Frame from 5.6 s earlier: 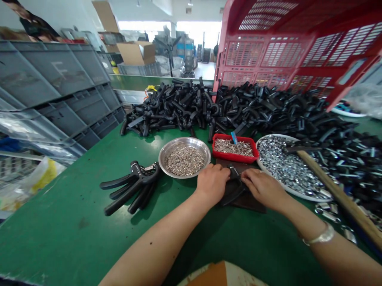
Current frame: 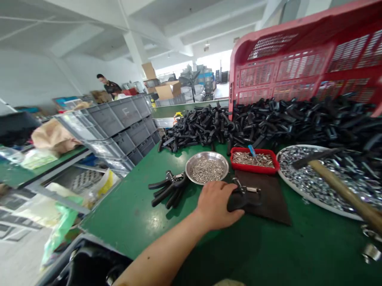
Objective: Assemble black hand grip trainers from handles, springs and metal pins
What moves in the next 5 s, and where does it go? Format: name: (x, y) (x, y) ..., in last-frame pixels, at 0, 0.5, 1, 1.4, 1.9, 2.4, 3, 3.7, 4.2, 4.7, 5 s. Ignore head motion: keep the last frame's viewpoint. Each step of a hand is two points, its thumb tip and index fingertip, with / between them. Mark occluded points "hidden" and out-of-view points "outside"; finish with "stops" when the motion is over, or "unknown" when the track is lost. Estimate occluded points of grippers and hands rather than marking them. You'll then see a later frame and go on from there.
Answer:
black hand grip trainer: (240, 199) (172, 180) stops
steel coil spring: (373, 250) (373, 250) (358, 247) (352, 201) (355, 207) (356, 206) (304, 192) (297, 188) (296, 187) (323, 192) (307, 204)
small metal spring connector: hidden hidden hidden hidden hidden (317, 185) (293, 188) (287, 187) (285, 186) (304, 188) (298, 202)
left hand: (239, 210)/(234, 185) (186, 182)/(177, 172) (292, 211)/(289, 205) (310, 186)/(307, 183) (310, 186)/(303, 182) (323, 181)/(314, 186) (295, 185)/(290, 188) (283, 187)/(288, 191) (283, 185)/(282, 188) (286, 179)/(283, 180) (244, 138)/(243, 130)

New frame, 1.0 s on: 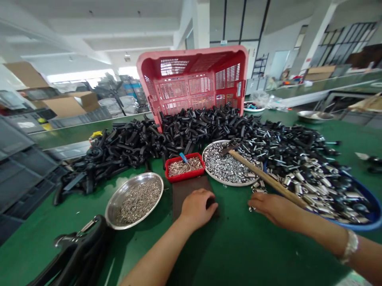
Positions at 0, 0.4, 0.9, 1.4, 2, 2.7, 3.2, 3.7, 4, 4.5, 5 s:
steel coil spring: (252, 207) (242, 175) (246, 178) (246, 177) (216, 183) (213, 180) (212, 180) (225, 176) (222, 187) (223, 186) (225, 181)
small metal spring connector: hidden hidden hidden (224, 173) (211, 184) (209, 183) (207, 184) (217, 181) (218, 193) (218, 189) (217, 184)
black plastic grip handle: hidden hidden hidden hidden hidden hidden hidden hidden hidden (162, 141) (195, 194)
left hand: (216, 204)/(215, 198) (223, 174)/(222, 171) (224, 173)/(220, 172) (226, 169)/(224, 174) (211, 181)/(210, 185) (207, 185)/(210, 187) (206, 183)/(206, 186) (207, 177)/(205, 179) (174, 147)/(171, 140) (162, 134)/(159, 133) (197, 203)/(194, 191)
right hand: (257, 208)/(250, 208) (241, 175)/(241, 176) (242, 180)/(243, 181) (242, 181)/(242, 178) (218, 177)/(218, 184) (213, 173)/(216, 182) (213, 181)/(215, 179) (221, 181)/(221, 168) (221, 193)/(220, 185) (221, 191)/(219, 186) (223, 184)/(222, 182)

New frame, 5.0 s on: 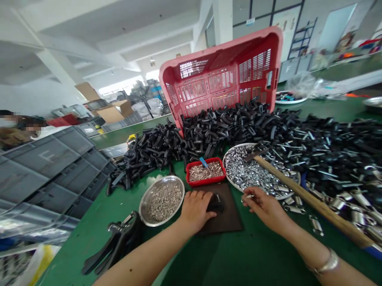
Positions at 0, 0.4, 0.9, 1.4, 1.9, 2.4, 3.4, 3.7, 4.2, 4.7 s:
steel coil spring: (248, 197) (243, 192) (221, 184) (213, 184) (205, 181) (205, 182) (204, 183) (205, 184) stops
small metal spring connector: (238, 199) (237, 195) (214, 187) hidden hidden hidden hidden hidden hidden hidden
black plastic grip handle: (214, 204) (214, 207) (213, 205) (206, 209) (205, 201) (205, 201) (205, 201) (205, 202) (205, 205) (205, 206)
left hand: (217, 213)/(213, 201) (213, 185)/(219, 197) (210, 186)/(217, 196) (208, 189)/(210, 201) (200, 184)/(207, 188) (200, 183)/(207, 188) (199, 183)/(207, 188) (200, 183)/(207, 187) stops
right hand: (244, 199)/(243, 194) (243, 192)/(240, 190) (218, 185)/(216, 184) (208, 185)/(209, 186) (216, 170)/(215, 170) (211, 168)/(214, 170) (205, 185)/(201, 181) (205, 187)/(202, 183) (253, 159)/(250, 155) unknown

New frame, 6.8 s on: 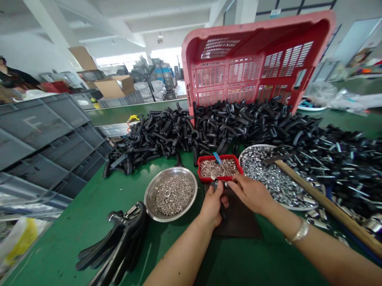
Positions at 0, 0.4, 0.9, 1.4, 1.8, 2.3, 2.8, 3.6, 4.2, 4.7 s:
wooden-handled hammer: (319, 197) (319, 197) (319, 197) (319, 197) (319, 197) (308, 185) (307, 185) (302, 217) (305, 219) (301, 218)
steel coil spring: (216, 182) (215, 183) (217, 184) (229, 197) (240, 200) stops
black plastic grip handle: (221, 205) (219, 206) (220, 208) (225, 201) (223, 197) (223, 197) (223, 197) (223, 197) (230, 198) (224, 202)
adjusting screw with black knob: (229, 184) (226, 186) (228, 188) (231, 205) stops
small metal pin: hidden hidden hidden hidden hidden hidden (222, 167) (228, 190) (230, 193) hidden
left hand: (221, 181)/(222, 187) (220, 181)/(221, 187) (226, 183)/(225, 189) (240, 216)/(231, 202) (229, 186)/(224, 181) (224, 170)/(222, 167) (220, 169)/(219, 170) (231, 187)/(229, 188) (234, 191)/(230, 192) (238, 213)/(225, 192)
right hand: (229, 183)/(232, 189) (229, 183)/(231, 189) (231, 184)/(234, 197) (234, 196)/(227, 191) (264, 188)/(263, 184) (299, 185)/(301, 185) (299, 183)/(300, 179) (288, 201)/(279, 189) (288, 206)/(280, 190) (284, 212)/(266, 193)

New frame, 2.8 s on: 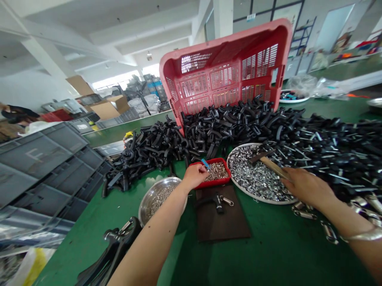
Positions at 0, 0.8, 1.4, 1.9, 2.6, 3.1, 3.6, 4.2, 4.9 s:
wooden-handled hammer: (286, 177) (277, 210) (280, 211) (274, 211) (287, 176) (304, 178) stops
steel coil spring: (228, 201) (228, 201) (228, 201) (226, 203) (220, 194) (229, 182) (229, 185) (229, 185) (233, 186)
black plastic grip handle: (208, 201) (208, 201) (217, 200) (211, 206) (210, 203) (222, 203) (220, 207) stops
black plastic grip handle: hidden hidden hidden hidden hidden hidden (173, 154) (182, 162) (210, 201)
small metal pin: (208, 172) (214, 193) (217, 195) hidden hidden hidden hidden hidden hidden
left hand: (207, 174)/(206, 175) (216, 190)/(216, 190) (220, 193)/(217, 194) (225, 214)/(213, 195) (224, 213)/(207, 196) (189, 171)/(185, 172) (178, 158)/(171, 154) (183, 181)/(188, 175) (223, 172)/(215, 173)
right hand: (281, 176)/(282, 171) (264, 196)/(258, 186) (264, 201)/(259, 186) (261, 207)/(243, 191) (273, 174)/(271, 167) (224, 183)/(227, 188) (222, 187)/(224, 194) (223, 187)/(225, 194) (225, 189)/(226, 187)

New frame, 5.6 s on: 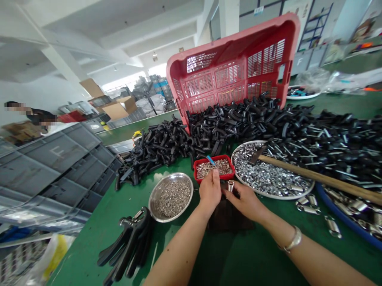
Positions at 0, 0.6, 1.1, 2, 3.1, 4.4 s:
steel coil spring: (230, 186) (227, 192) (227, 196) (226, 188) (228, 196) (228, 196)
black plastic grip handle: (229, 213) (230, 222) (231, 226) (228, 204) (212, 210) (222, 209)
black plastic grip handle: (215, 199) (215, 206) (217, 208) (219, 186) (212, 194) (223, 192)
small metal pin: hidden hidden hidden hidden (214, 169) (221, 195)
left hand: (215, 170)/(220, 177) (217, 176)/(221, 187) (221, 180)/(223, 191) (239, 213)/(216, 185) (217, 174)/(215, 171) (221, 193)/(218, 193)
right hand: (225, 191)/(224, 192) (220, 195)/(224, 202) (222, 200)/(222, 204) (222, 188)/(218, 192) (224, 167)/(225, 168) (237, 188)/(233, 189)

